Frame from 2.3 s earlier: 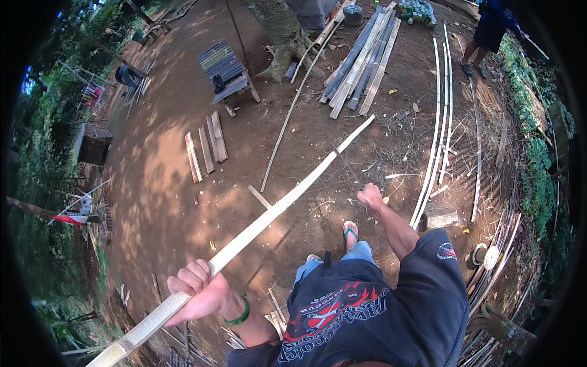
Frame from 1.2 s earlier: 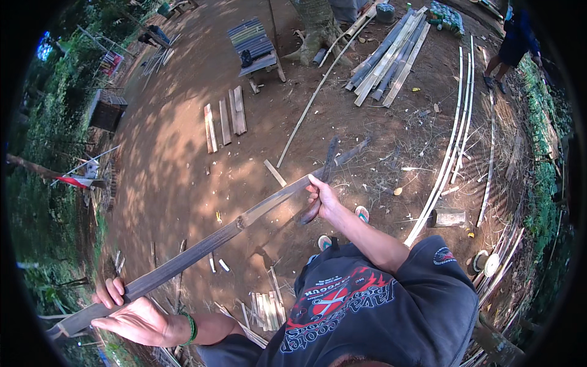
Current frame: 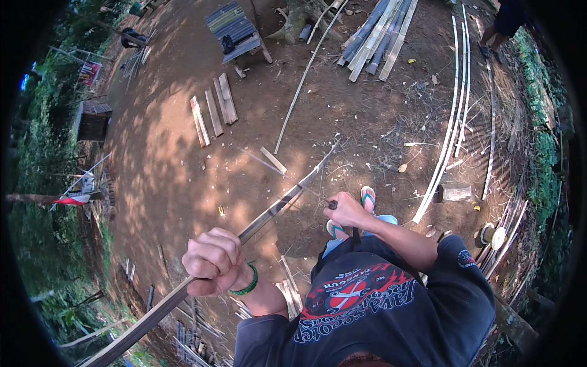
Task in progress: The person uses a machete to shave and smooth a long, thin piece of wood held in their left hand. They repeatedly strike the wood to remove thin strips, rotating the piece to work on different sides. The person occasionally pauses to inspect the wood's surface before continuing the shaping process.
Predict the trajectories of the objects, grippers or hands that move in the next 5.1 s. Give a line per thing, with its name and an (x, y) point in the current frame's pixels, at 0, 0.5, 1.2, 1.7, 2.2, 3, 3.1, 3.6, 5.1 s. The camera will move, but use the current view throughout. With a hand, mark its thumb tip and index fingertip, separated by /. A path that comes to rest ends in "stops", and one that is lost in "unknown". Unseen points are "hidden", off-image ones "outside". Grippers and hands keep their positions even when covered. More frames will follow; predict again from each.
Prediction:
long thin bamboo strip: (257, 224) (276, 191) (293, 172) (293, 168) (268, 171) (293, 175) (291, 164) (279, 174) (292, 167)
machete: (289, 179) (328, 164) (333, 156) (347, 155) (294, 180) (346, 157) (328, 168) (326, 153) (313, 177)
left hand: (186, 295)/(214, 272) (180, 286)/(212, 269) (166, 273)/(199, 270) (142, 266)/(177, 256) (120, 249)/(154, 224) (162, 269)/(178, 264) (165, 232)/(180, 238) (130, 241)/(165, 237) (150, 250)/(183, 228)
right hand: (328, 210)/(331, 211) (349, 192)/(355, 197) (356, 179)/(359, 181) (367, 170)/(369, 171) (340, 185)/(341, 186) (360, 168)/(362, 169) (353, 178)/(355, 179) (347, 168)/(351, 169) (343, 180)/(344, 180)

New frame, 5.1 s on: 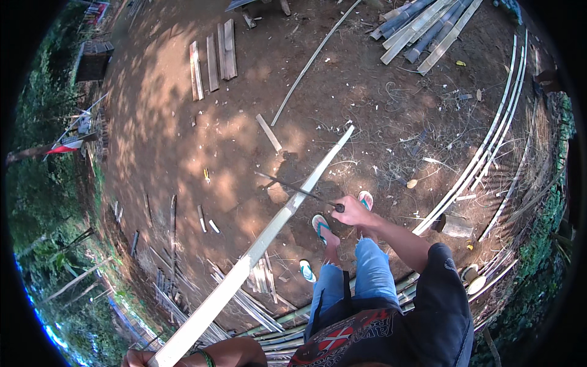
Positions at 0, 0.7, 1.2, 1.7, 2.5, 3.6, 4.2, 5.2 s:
long thin bamboo strip: (259, 246) (253, 249) (226, 281) (257, 281) (271, 231) (235, 278) (269, 282) (415, 212)
machete: (303, 192) (343, 160) (294, 197) (317, 190) (344, 160) (332, 190) (321, 280) (269, 279)
right hand: (338, 207)/(339, 203) (354, 181)/(361, 182) (335, 236)/(341, 235) (345, 230)/(351, 232) (357, 192)/(359, 193) (306, 202)/(308, 202) (261, 277)/(275, 270) (324, 304)/(342, 304)

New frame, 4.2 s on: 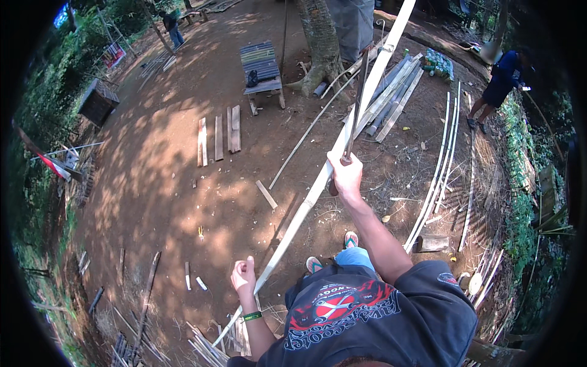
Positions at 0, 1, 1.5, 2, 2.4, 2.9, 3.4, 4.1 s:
long thin bamboo strip: (326, 172) (369, 102) (356, 122) (333, 142) (331, 136) (344, 139) (350, 140) (363, 144)
machete: (355, 124) (324, 175) (401, 86) (328, 163) (333, 169) (333, 176) (374, 108) (347, 193)
left hand: (249, 265)/(247, 271) (328, 197)/(328, 209) (320, 214)/(318, 228) (322, 203)/(322, 209) (324, 194)/(324, 202) (320, 213)/(320, 226) (315, 231)/(312, 243) (319, 236)/(315, 249)
right hand: (326, 155)/(330, 159) (359, 185)/(368, 179) (426, 115)/(430, 118) (368, 176)/(374, 171) (373, 174)/(379, 170) (381, 170)/(385, 167) (397, 145)/(401, 144) (386, 174)/(390, 172)

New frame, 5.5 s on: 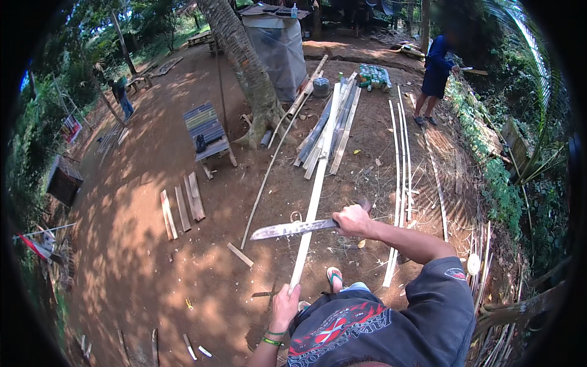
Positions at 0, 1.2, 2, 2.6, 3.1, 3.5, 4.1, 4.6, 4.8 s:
long thin bamboo strip: (316, 191) (327, 210) (321, 216) (308, 207) (308, 204) (304, 192) (291, 193) stops
machete: (303, 227) (370, 147) (319, 180) (300, 247) (311, 219) (311, 205) (301, 166) (293, 162) (296, 161)
left hand: (299, 289)/(293, 296) (295, 309)/(285, 312) (299, 294)/(302, 305) (291, 280)/(297, 296) (288, 303)/(292, 316) (280, 314)/(284, 327) (282, 305)/(279, 310) (281, 303)/(276, 305) (278, 289)/(275, 285)
right hand: (343, 217)/(346, 214) (378, 175)/(383, 176) (352, 200)/(358, 199) (341, 239)/(346, 234) (353, 207)/(356, 205) (353, 189)/(359, 187) (301, 208)/(297, 211) (288, 215)/(291, 213) (290, 216)/(293, 214)

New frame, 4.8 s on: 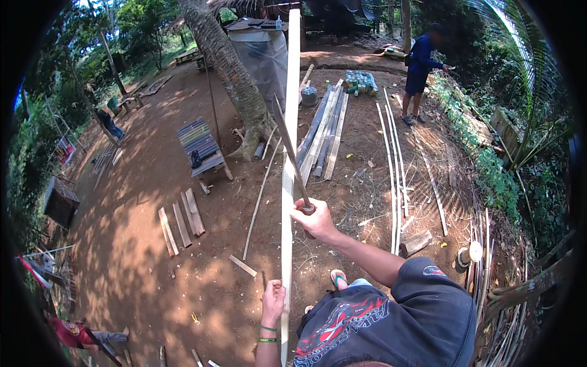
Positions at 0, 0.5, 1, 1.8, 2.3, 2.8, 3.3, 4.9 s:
long thin bamboo strip: (288, 193) (289, 186) (313, 186) (317, 195) (321, 237) (328, 226) (329, 213) (317, 200)
machete: (293, 161) (303, 165) (317, 135) (323, 169) (328, 211) (346, 161) (350, 149) (321, 232)
left hand: (285, 287)/(283, 284) (289, 245)/(297, 251) (306, 250)/(310, 260) (309, 261)/(312, 272) (310, 281)/(314, 287) (307, 301)/(307, 306) (312, 310)/(312, 318) (313, 288)/(317, 300)
right hand: (292, 212)/(294, 211) (319, 209)/(330, 212) (353, 160)/(360, 160) (360, 185)/(365, 183) (365, 206)/(371, 203) (374, 186)/(379, 187) (381, 171)/(385, 170) (360, 207)/(365, 202)

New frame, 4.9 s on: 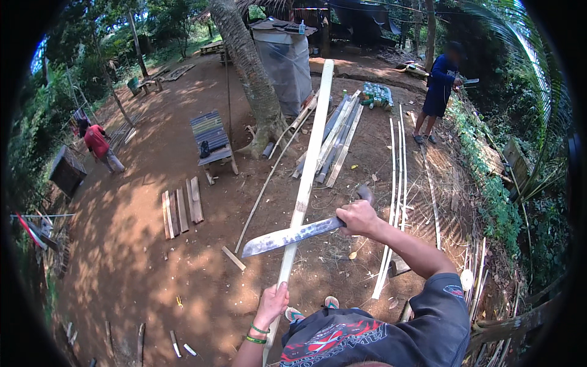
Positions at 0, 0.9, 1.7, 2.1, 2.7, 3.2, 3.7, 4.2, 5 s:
long thin bamboo strip: (302, 202) (310, 217) (311, 213) (315, 209) (310, 201) (321, 195) (317, 196) (311, 213) (303, 235)
machete: (301, 233) (340, 144) (365, 162) (353, 143) (283, 210) (334, 150) (332, 165) (354, 150) (315, 149)
left hand: (284, 285)/(287, 298) (272, 317)/(274, 328) (275, 304)/(275, 314) (280, 297)/(282, 307) (291, 259)/(289, 268) (294, 270)/(287, 278) (290, 276)/(283, 284) (286, 270)/(292, 278) (281, 278)/(284, 287)
right hand: (342, 214)/(348, 210) (368, 173)/(371, 173) (353, 181)/(341, 187) (327, 182)/(331, 184) (318, 232)/(327, 232) (363, 184)/(370, 187) (371, 186)/(378, 185) (352, 186)/(351, 191) (321, 191)/(327, 198)

